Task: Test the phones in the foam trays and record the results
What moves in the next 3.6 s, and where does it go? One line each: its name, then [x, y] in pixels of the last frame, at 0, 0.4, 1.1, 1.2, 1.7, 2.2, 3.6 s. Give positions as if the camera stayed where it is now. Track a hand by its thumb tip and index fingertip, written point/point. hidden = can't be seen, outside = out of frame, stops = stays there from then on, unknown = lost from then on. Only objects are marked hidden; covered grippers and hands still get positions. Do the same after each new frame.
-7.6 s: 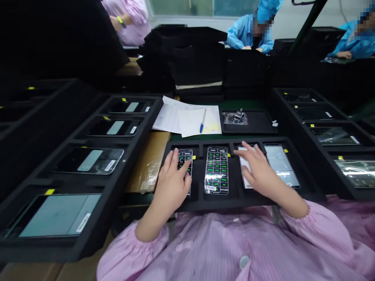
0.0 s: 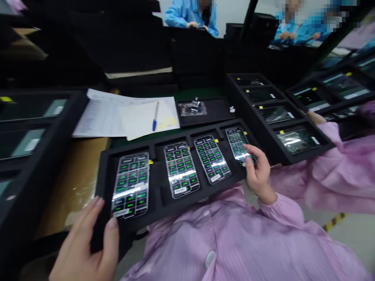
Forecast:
right hand: [249, 159]/[247, 149] [252, 165]/[242, 160] [190, 198]/[176, 189] [183, 201]/[169, 192] [183, 194]/[169, 184] [5, 225]/outside [33, 105]/[31, 113]

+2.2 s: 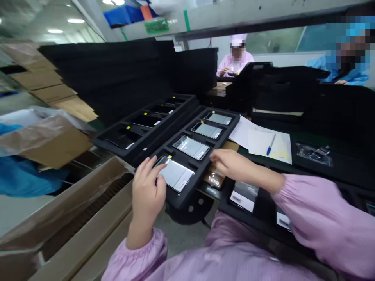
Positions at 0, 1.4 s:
left hand: [160, 175]/[167, 166] [158, 185]/[162, 168]
right hand: [219, 164]/[210, 163] [229, 116]/[224, 119]

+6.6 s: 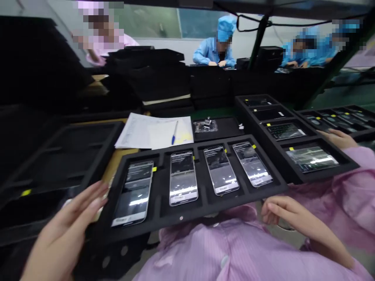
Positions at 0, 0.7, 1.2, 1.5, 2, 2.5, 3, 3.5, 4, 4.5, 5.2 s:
smartphone with yellow tag: [134, 193] [135, 195] [96, 200] [106, 199] [128, 193] [137, 187] stops
smartphone with yellow tag: [183, 177] [183, 177] [183, 177] [183, 177] [183, 177] [183, 177] [185, 177] [165, 168] [165, 174] [181, 177] [182, 181]
smartphone with yellow tag: [221, 169] [221, 169] [221, 169] [221, 169] [221, 169] [221, 169] [221, 169] [221, 169] [221, 169] [221, 169] [220, 154]
small USB test plug: hidden hidden hidden [173, 221] [187, 206] [209, 184] [216, 199] [200, 204] [201, 201] [244, 168] [235, 189]
right hand: [265, 204]/[262, 218] [207, 219]/[202, 209] [170, 242]/[166, 206] [165, 225]/[174, 230] [179, 210]/[188, 216] [213, 185]/[214, 198] [212, 196]/[221, 195] [198, 204]/[203, 212] [197, 203]/[205, 211] [246, 168]/[247, 180] [239, 190]/[237, 194]

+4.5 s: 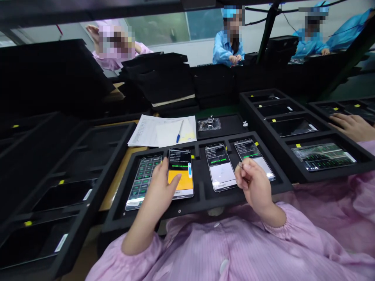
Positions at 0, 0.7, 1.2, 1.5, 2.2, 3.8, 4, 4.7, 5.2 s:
black foam tray: [201, 176] [201, 176] [201, 176] [201, 176] [201, 176] [207, 184] [192, 195] [123, 197] [65, 199]
smartphone with yellow tag: [142, 181] [142, 181] [142, 181] [142, 181] [142, 181] [137, 192] [88, 224] [50, 240] [17, 253]
smartphone with yellow tag: [180, 173] [182, 175] [182, 175] [182, 175] [182, 175] [190, 179] [172, 189] [115, 188] [68, 188]
smartphone with yellow tag: [220, 167] [216, 151] [219, 152] [218, 166] [218, 164] [228, 175] [213, 179] [143, 164] [96, 154]
smartphone with yellow tag: [253, 157] [253, 157] [253, 157] [253, 157] [257, 145] [252, 167] [236, 167] [156, 144] [114, 132]
smartphone with yellow tag: hidden hidden hidden hidden hidden hidden hidden [151, 190] [162, 184]
small USB test plug: [241, 165] [230, 185] [237, 186] [287, 157] [276, 183] hidden hidden [234, 175] [212, 179]
left hand: [182, 171]/[174, 155] [222, 157]/[210, 146] [220, 155]/[203, 146] [220, 164]/[213, 149] [260, 153]/[252, 135] [91, 203]/[114, 195] [35, 253]/[67, 230] unknown
right hand: [243, 165]/[245, 177] [233, 186]/[234, 191] [237, 185]/[239, 193] [283, 160]/[280, 170] [283, 187]/[282, 192] unknown

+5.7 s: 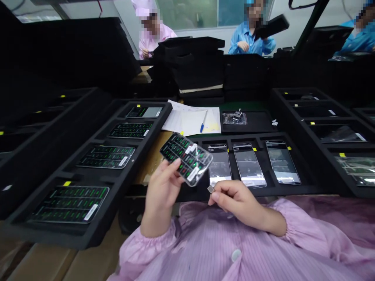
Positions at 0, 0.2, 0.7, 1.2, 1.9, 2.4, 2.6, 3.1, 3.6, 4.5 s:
smartphone with yellow tag: [186, 158] [197, 160] [193, 160] [192, 163] [180, 166] [184, 164] stops
smartphone with yellow tag: [220, 165] [220, 165] [220, 165] [220, 165] [220, 165] [220, 165] [220, 165] [226, 162] [232, 157] [217, 162]
small USB test plug: [210, 189] [213, 189] [215, 194] [224, 179] [237, 174] [246, 167] [251, 165] [249, 172] [239, 184] hidden
left hand: [183, 159]/[180, 154] [195, 159]/[192, 155] [195, 165]/[187, 159] [185, 162]/[185, 151] [173, 153]/[176, 154] [189, 154]/[181, 146] [219, 165]/[208, 149] [228, 162]/[221, 154] [229, 155]/[222, 151] [217, 161]/[212, 151]
right hand: [210, 194]/[214, 208] [210, 193]/[218, 210] [211, 193]/[217, 204] [226, 175]/[225, 188] [237, 171]/[235, 176] [245, 170]/[240, 169] [248, 167]/[244, 167] [253, 171]/[246, 169] [243, 191]/[244, 193] [268, 161]/[266, 152]

